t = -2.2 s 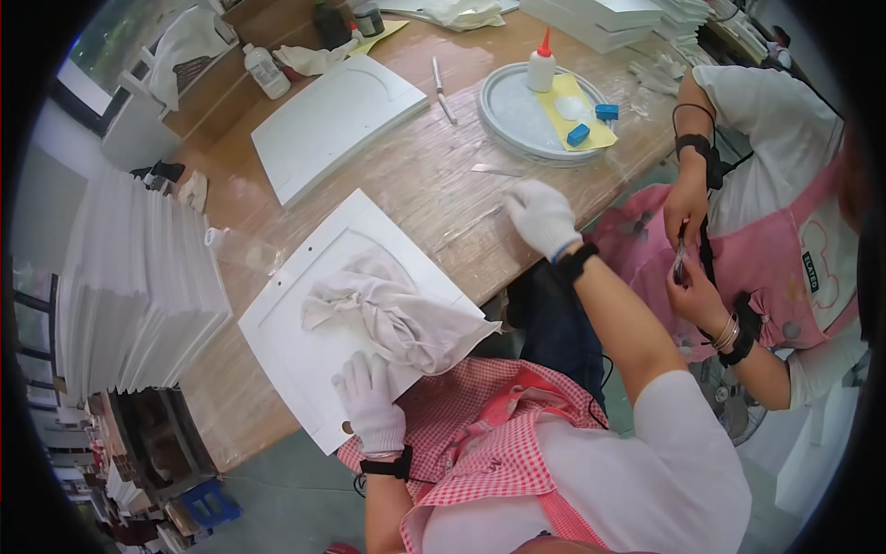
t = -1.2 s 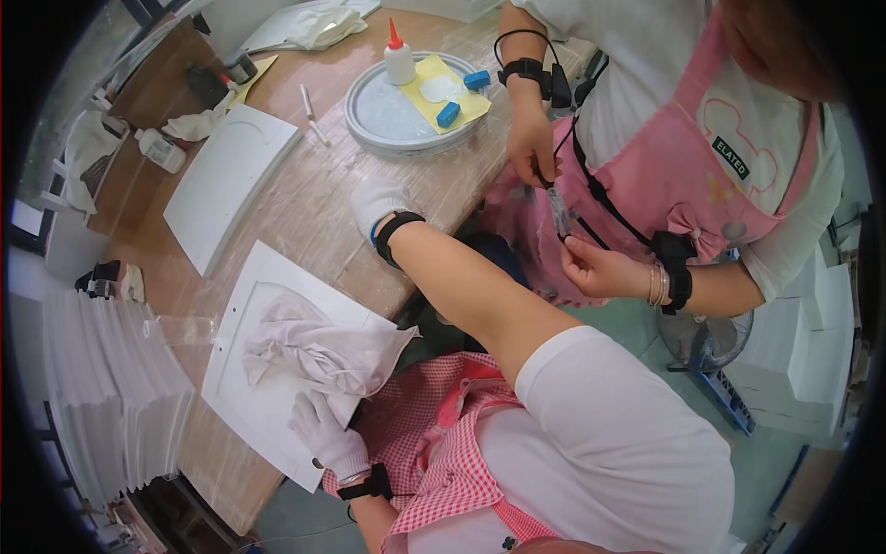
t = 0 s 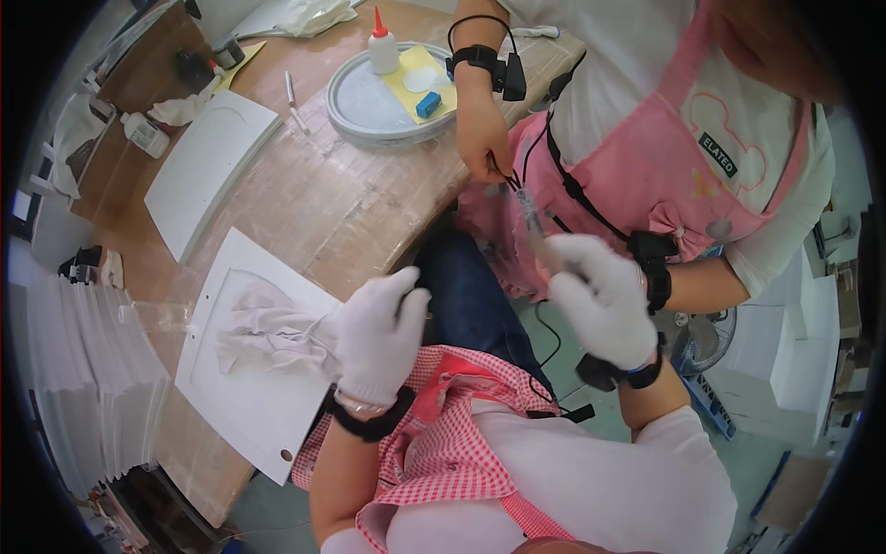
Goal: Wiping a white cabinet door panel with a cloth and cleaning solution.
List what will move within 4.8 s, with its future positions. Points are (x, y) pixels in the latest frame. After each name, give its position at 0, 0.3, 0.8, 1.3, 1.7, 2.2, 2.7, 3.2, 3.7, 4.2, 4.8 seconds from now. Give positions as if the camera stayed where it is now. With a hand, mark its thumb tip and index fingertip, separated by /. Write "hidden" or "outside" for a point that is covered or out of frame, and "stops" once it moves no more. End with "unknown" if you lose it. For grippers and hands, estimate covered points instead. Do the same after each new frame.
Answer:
flat metal blade: (548, 258) (565, 208) (538, 195) (533, 196) (532, 195) (535, 208) (540, 218) (551, 204) (555, 196) (539, 211) (541, 208)
left hand: (418, 292)/(411, 272) (500, 221)/(488, 205) (522, 203)/(515, 199) (523, 212)/(517, 209) (536, 228)/(534, 226) (540, 248)/(535, 235) (542, 249)/(538, 237) (540, 247)/(536, 232) (525, 205)/(518, 199) (493, 217)/(488, 215) (523, 221)/(515, 219)
right hand: (561, 281)/(542, 250) (588, 232)/(576, 199) (565, 211)/(551, 189) (560, 216)/(550, 196) (558, 213)/(550, 197) (561, 227)/(557, 218) (562, 239)/(564, 233) (580, 223)/(566, 199) (574, 220)/(567, 200) (542, 259)/(550, 246) (563, 231)/(555, 215)

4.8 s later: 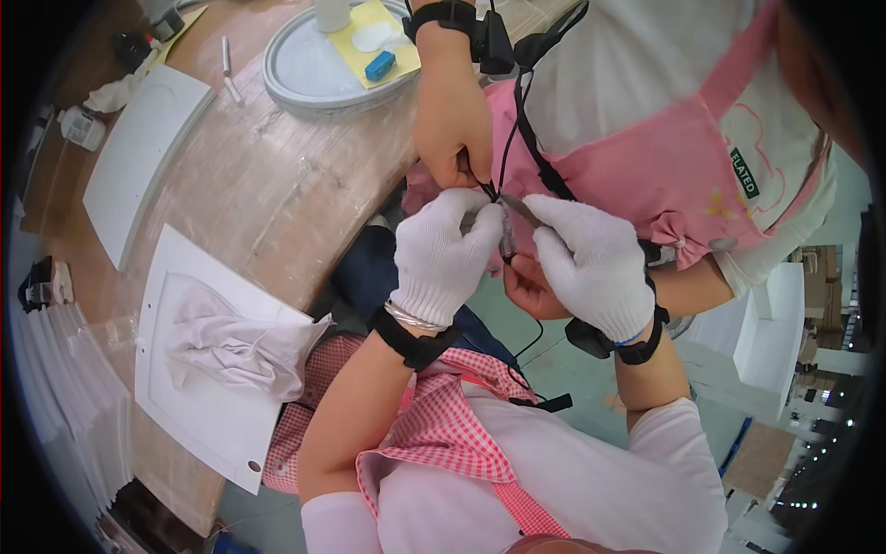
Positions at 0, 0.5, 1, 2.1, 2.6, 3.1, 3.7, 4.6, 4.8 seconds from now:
flat metal blade: (521, 208) (519, 214) (509, 215) (557, 256) (534, 280) (528, 275) (523, 256) (487, 251) (485, 247)
taped black cable bundle: (504, 230) (505, 228) (500, 227) (504, 225) (500, 226) (500, 223) (494, 211) (466, 210) (463, 206)
left hand: (493, 211)/(484, 207) (498, 210)/(488, 206) (499, 256)/(496, 254) (503, 270)/(501, 258) (501, 270)/(504, 259) (499, 268)/(501, 263) (497, 256)/(501, 255) (460, 255)/(454, 254) (451, 254)/(445, 253)
right hand: (544, 232)/(534, 211) (542, 236)/(541, 225) (531, 247)/(535, 230) (575, 270)/(569, 244) (549, 301)/(547, 272) (544, 292)/(543, 274) (541, 279)/(537, 250) (508, 264)/(520, 261) (504, 260)/(512, 254)

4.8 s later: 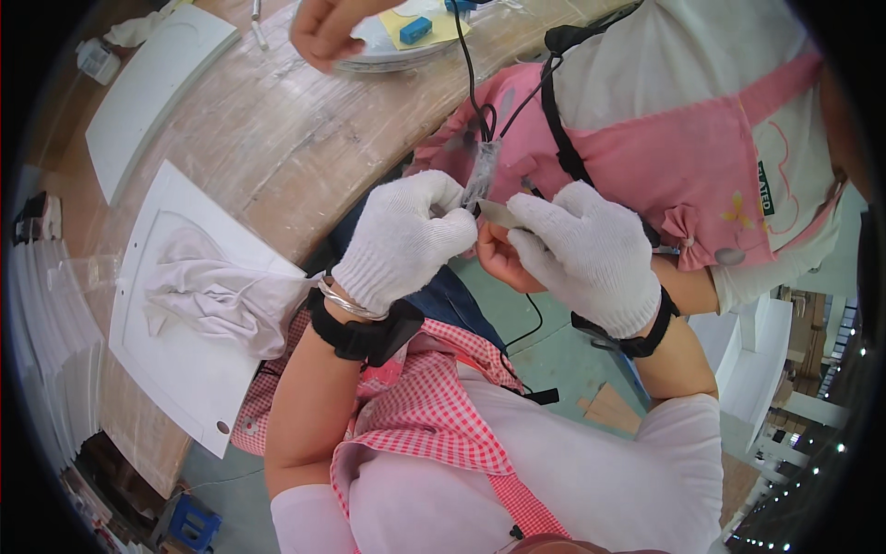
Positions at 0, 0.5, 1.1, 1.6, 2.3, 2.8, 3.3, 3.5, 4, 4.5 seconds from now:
flat metal blade: (500, 215) (530, 184) (502, 227) (542, 216) (534, 242) (533, 250) (543, 253) (571, 218) (566, 211) (561, 213)
taped black cable bundle: (480, 175) (473, 190) (486, 188) (491, 183) (514, 211) (517, 211) (516, 209) (515, 207) (503, 202) (513, 208)
left hand: (461, 221)/(454, 219) (449, 229)/(441, 225) (466, 230)/(457, 232) (479, 220)/(475, 223) (502, 256)/(498, 254) (502, 255)/(495, 249) (501, 252)/(494, 238) (503, 239)/(500, 218) (489, 234)/(487, 226) (480, 222)/(480, 217)
right hand: (517, 231)/(526, 226) (540, 218)/(534, 183) (529, 243)/(515, 221) (564, 240)/(556, 218) (543, 264)/(547, 243) (540, 270)/(544, 266) (561, 269)/(559, 249) (566, 280)/(562, 242) (555, 271)/(551, 242) (560, 271)/(546, 240)

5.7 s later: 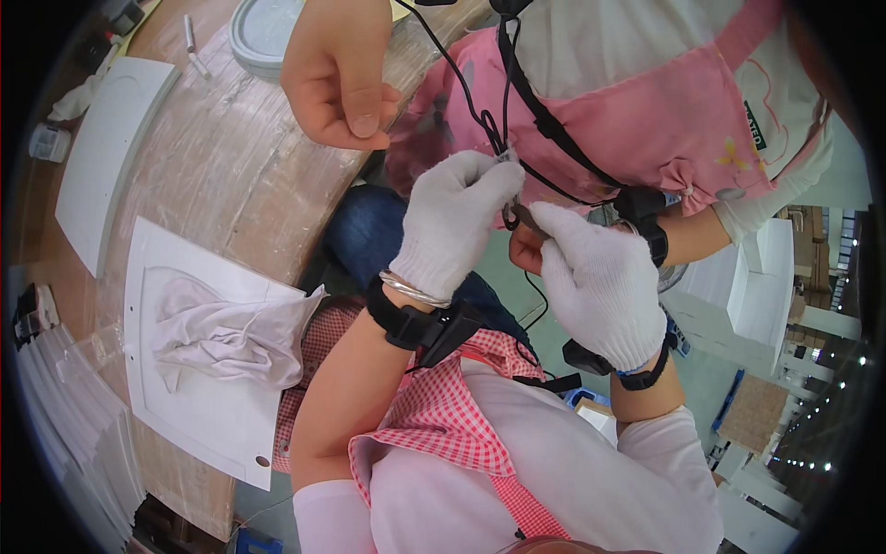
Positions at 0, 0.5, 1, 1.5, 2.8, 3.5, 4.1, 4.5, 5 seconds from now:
flat metal blade: (527, 217) (525, 220) (528, 224) (532, 225) (388, 368) hidden hidden (307, 299) (359, 264)
taped black cable bundle: (508, 183) (506, 187) (505, 188) (502, 185) (669, 218) stops
left hand: (516, 168)/(509, 189) (511, 171)/(504, 193) (512, 174)/(503, 195) (506, 163)/(498, 195) (252, 408)/(261, 392) (250, 389)/(268, 382) (235, 350)/(245, 336) (221, 451)/(219, 436) (244, 365)/(215, 354)
right hand: (556, 245)/(535, 226) (553, 247)/(538, 235) (557, 250)/(535, 230) (556, 244)/(542, 227) (426, 372)/(397, 356) (451, 364)/(419, 350) (413, 328)/(392, 282) (339, 302)/(330, 284) (385, 270)/(385, 265)

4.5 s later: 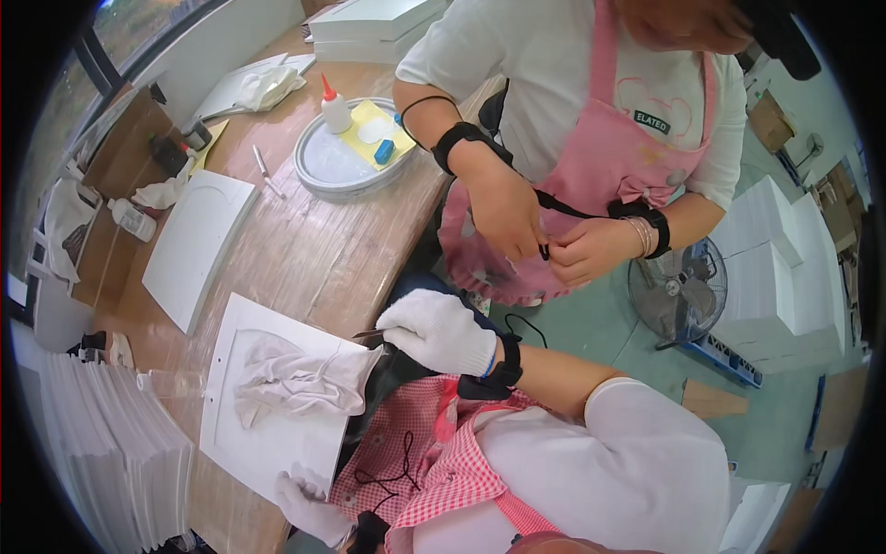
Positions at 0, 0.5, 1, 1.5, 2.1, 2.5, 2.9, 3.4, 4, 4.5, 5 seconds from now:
flat metal blade: (370, 334) (407, 320) (411, 313) (437, 312) (445, 311) (440, 317) (426, 324) (387, 305) hidden hidden hidden
white cloth: (302, 378) (302, 378) (302, 378) (302, 378) (302, 378) (302, 378) (302, 378) (302, 378) (303, 371) (324, 399) (365, 320)
left hand: (281, 479)/(282, 470) (315, 414)/(290, 405) (310, 415)/(285, 406) (306, 414)/(282, 406) (306, 414)/(281, 406) (307, 414)/(281, 405) (307, 422)/(282, 412) (326, 411)/(296, 403) (331, 420)/(299, 412) (340, 451)/(308, 434) (339, 422)/(318, 403)
right hand: (392, 335)/(386, 325) (428, 323)/(428, 321) (428, 321)/(429, 318) (449, 321)/(448, 315) (457, 321)/(458, 318) (453, 327)/(452, 322) (444, 331)/(444, 326) (409, 308)/(413, 302) (321, 355)/(298, 342) (335, 374)/(334, 369) (359, 307)/(366, 299)

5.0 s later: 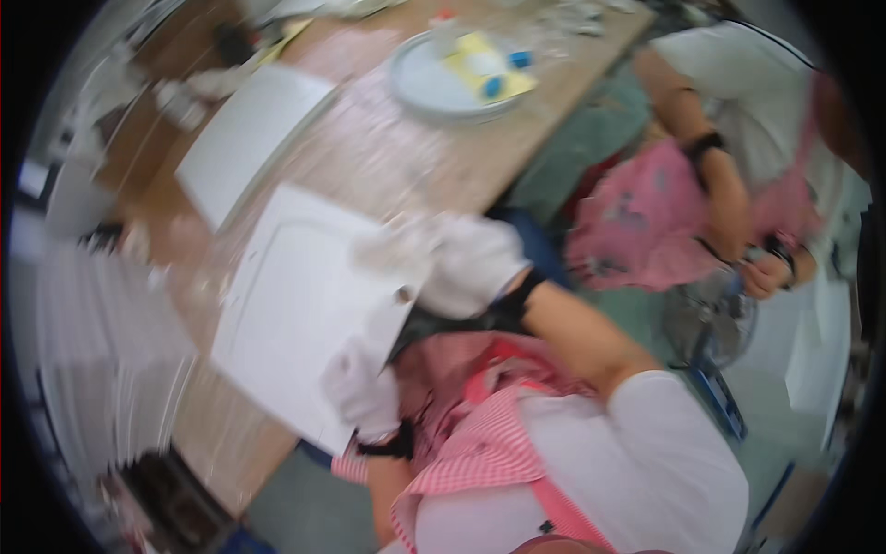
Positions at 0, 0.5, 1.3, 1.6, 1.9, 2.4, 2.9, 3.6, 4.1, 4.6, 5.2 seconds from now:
white cloth: (429, 260) (411, 245) (458, 235) (436, 280) (400, 257) (382, 248) (382, 251) (401, 278) (309, 211) (287, 298) (381, 233)
white cabinet door panel: (316, 312) (309, 302) (324, 314) (301, 337) (306, 327) (303, 329) (299, 333) (296, 338) (300, 334) (292, 340) (308, 319)
left hand: (369, 364)/(352, 340) (365, 369)/(339, 346) (379, 374)/(361, 351) (392, 372)/(373, 344) (395, 366)/(380, 335) (392, 363)/(383, 339) (388, 363)/(379, 340) (390, 366)/(379, 344) (391, 381)/(378, 357) (379, 395)/(363, 367) (236, 354)/(211, 339)
right hand: (431, 245)/(437, 239) (415, 289)/(417, 280) (459, 243)/(454, 240) (433, 296)/(425, 286) (369, 236)/(374, 231) (344, 224)/(349, 213) (351, 228)/(359, 221) (381, 264)/(369, 258) (282, 179)/(280, 172) (260, 296)/(256, 284) (401, 273)/(383, 239)

